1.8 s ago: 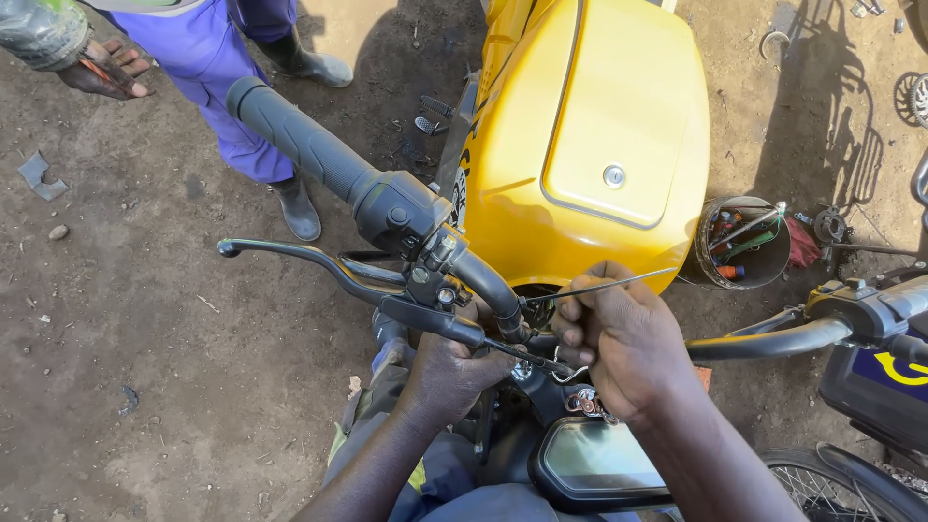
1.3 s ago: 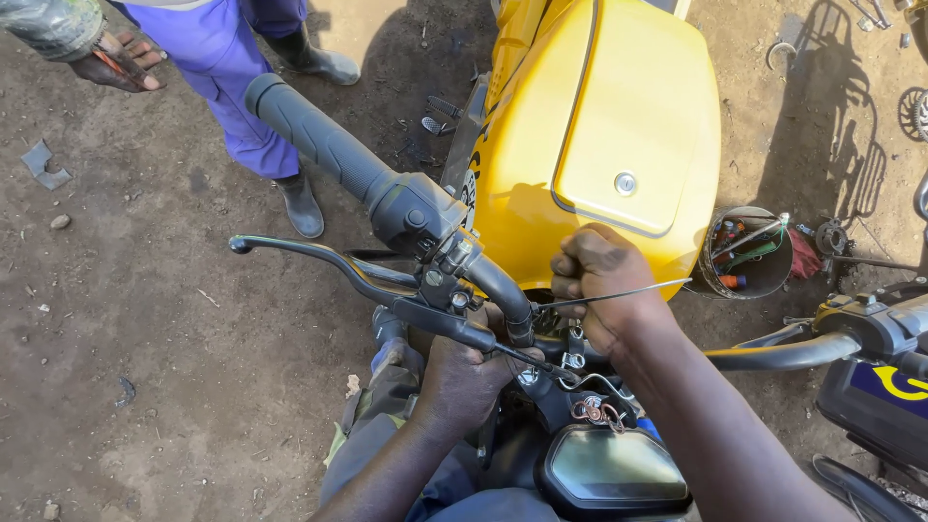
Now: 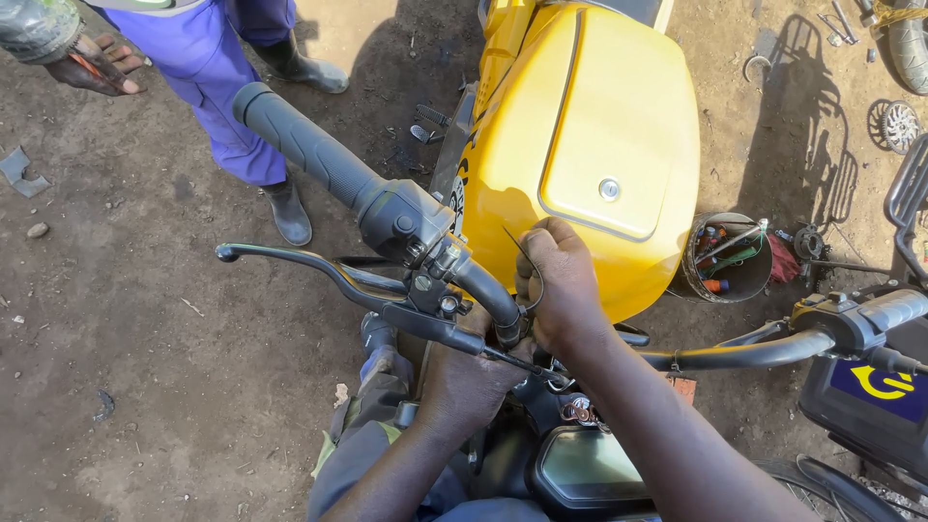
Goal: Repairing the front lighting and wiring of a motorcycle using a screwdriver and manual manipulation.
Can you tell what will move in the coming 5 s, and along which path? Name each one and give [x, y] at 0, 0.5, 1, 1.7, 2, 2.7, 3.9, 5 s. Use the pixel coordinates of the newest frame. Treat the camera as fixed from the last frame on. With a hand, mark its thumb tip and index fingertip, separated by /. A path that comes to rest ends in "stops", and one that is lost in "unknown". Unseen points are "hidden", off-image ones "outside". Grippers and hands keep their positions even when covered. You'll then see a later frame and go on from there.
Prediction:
long black zip tie: [534, 273] [599, 306] [599, 306] [599, 306] [599, 306] [599, 306] [599, 306] [583, 269]
black zip tie: hidden hidden hidden [548, 273] [581, 262] hidden hidden [535, 262]
left hand: [532, 334]/[520, 337] [517, 358]/[524, 348] [527, 352]/[517, 336] [539, 323]/[519, 311] [537, 319]/[537, 324] [515, 361]/[512, 341] [511, 367]/[518, 321] [512, 334]/[508, 301]
right hand: [530, 237]/[532, 247] [512, 235]/[504, 243] [508, 234]/[504, 220] [560, 269]/[547, 258] [578, 271]/[568, 265] [557, 282]/[531, 248] [546, 363]/[541, 339] [526, 321]/[518, 318]

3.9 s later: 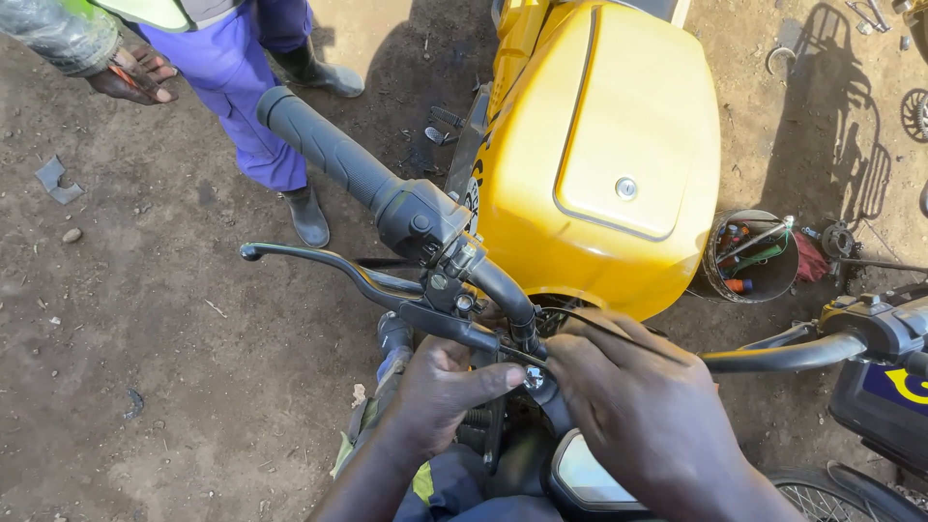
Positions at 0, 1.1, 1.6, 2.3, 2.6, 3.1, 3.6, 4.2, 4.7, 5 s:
long black zip tie: [609, 332] [598, 264] [591, 291] [584, 319] [576, 307] [570, 306] stops
left hand: [525, 364]/[532, 319] [525, 331]/[522, 298] [383, 305]/[419, 271] [519, 354]/[533, 324] [540, 364]/[541, 331] [556, 368]/[546, 333] [557, 351]/[541, 331] [554, 307]/[544, 316] [560, 326]/[535, 317] [565, 331]/[537, 318]
right hand: [560, 360]/[555, 336] [539, 318]/[532, 315] [491, 321]/[492, 262] [605, 306]/[603, 269] [560, 323]/[552, 307] [537, 322]/[547, 318] [547, 309]/[554, 318] [551, 314]/[553, 320] [542, 319]/[556, 322] [540, 320]/[556, 326]

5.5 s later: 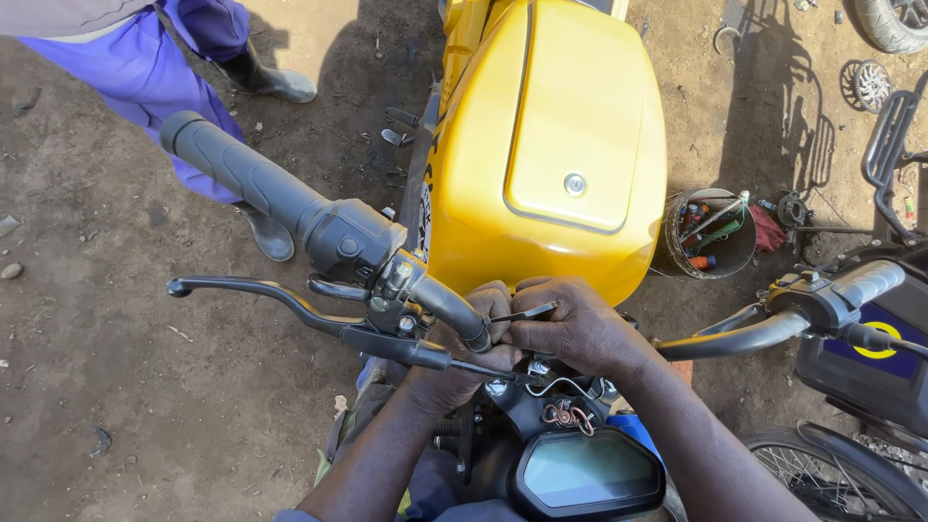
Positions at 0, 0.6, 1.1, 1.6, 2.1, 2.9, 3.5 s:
long black zip tie: [525, 313] [558, 300] [547, 264] [547, 269] [551, 304] [578, 293] [578, 293]
motorcycle handlebar: [564, 355] [564, 355] [564, 355] [564, 355] [564, 355] [578, 366] [608, 366]
left hand: [520, 332]/[488, 331] [479, 351]/[474, 325] [455, 353]/[454, 318] [469, 354]/[473, 313] [487, 363]/[494, 328] [493, 347]/[500, 317] [512, 324]/[507, 332]
right hand: [496, 331]/[514, 343] [619, 301]/[594, 209] [487, 342]/[496, 342] [492, 336]/[487, 335] [556, 298]/[545, 267] [569, 346]/[559, 337] [767, 411]/[759, 393]

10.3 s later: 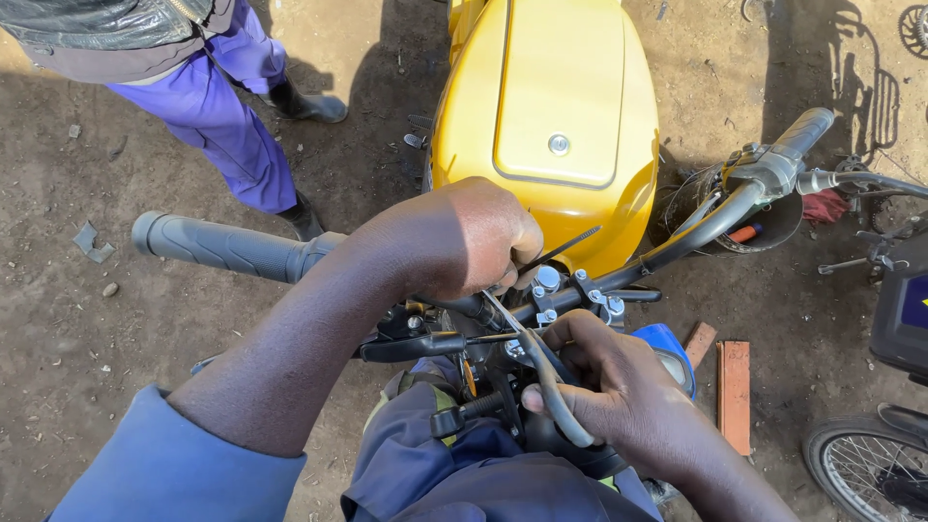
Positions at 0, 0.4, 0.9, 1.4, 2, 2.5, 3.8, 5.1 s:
long black zip tie: [560, 249] [550, 191] hidden hidden hidden hidden hidden hidden
metal scissors: [534, 351] [625, 350] [635, 373] [592, 343] [560, 334] [599, 344] outside hidden
motorcycle handlebar: [566, 297] [566, 297] [566, 297] [566, 297] [566, 297] [566, 297] [591, 307] [637, 320]
left hand: [489, 274]/[500, 287] [514, 221]/[503, 226] [493, 263]/[490, 281] [503, 276]/[506, 280] [537, 246]/[537, 267] [525, 217]/[537, 232] [733, 459]/[726, 456] [441, 427]/[439, 406]
right hand: [528, 394]/[550, 371] [593, 416]/[596, 387] [662, 409]/[661, 392] [604, 375]/[624, 375] [552, 354]/[575, 345] [617, 371]/[649, 366] outside [777, 339]/[767, 327]

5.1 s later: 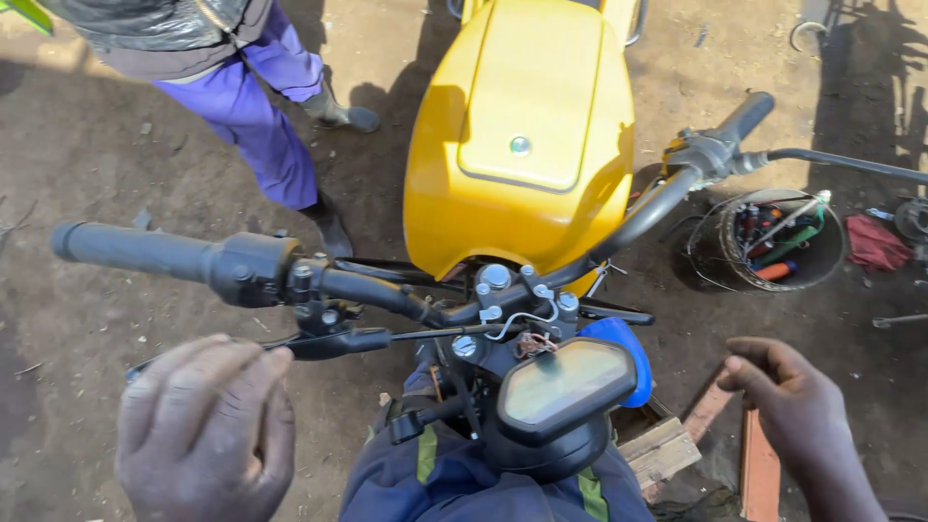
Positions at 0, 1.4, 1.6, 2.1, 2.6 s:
motorcycle handlebar: [513, 297] [495, 295] [495, 294] [488, 288] [495, 308]
ignition key with copper wire ring: [534, 345] [534, 345] [501, 345] [426, 331] [426, 331]
left hand: [281, 369]/[282, 348] [195, 274]/[194, 143] [204, 275]/[197, 140] [223, 251]/[212, 117] [261, 210]/[253, 96]
right hand: [737, 362]/[731, 350] [628, 400]/[625, 415] [522, 330]/[554, 362] [587, 319]/[594, 367] [816, 272]/[821, 233]

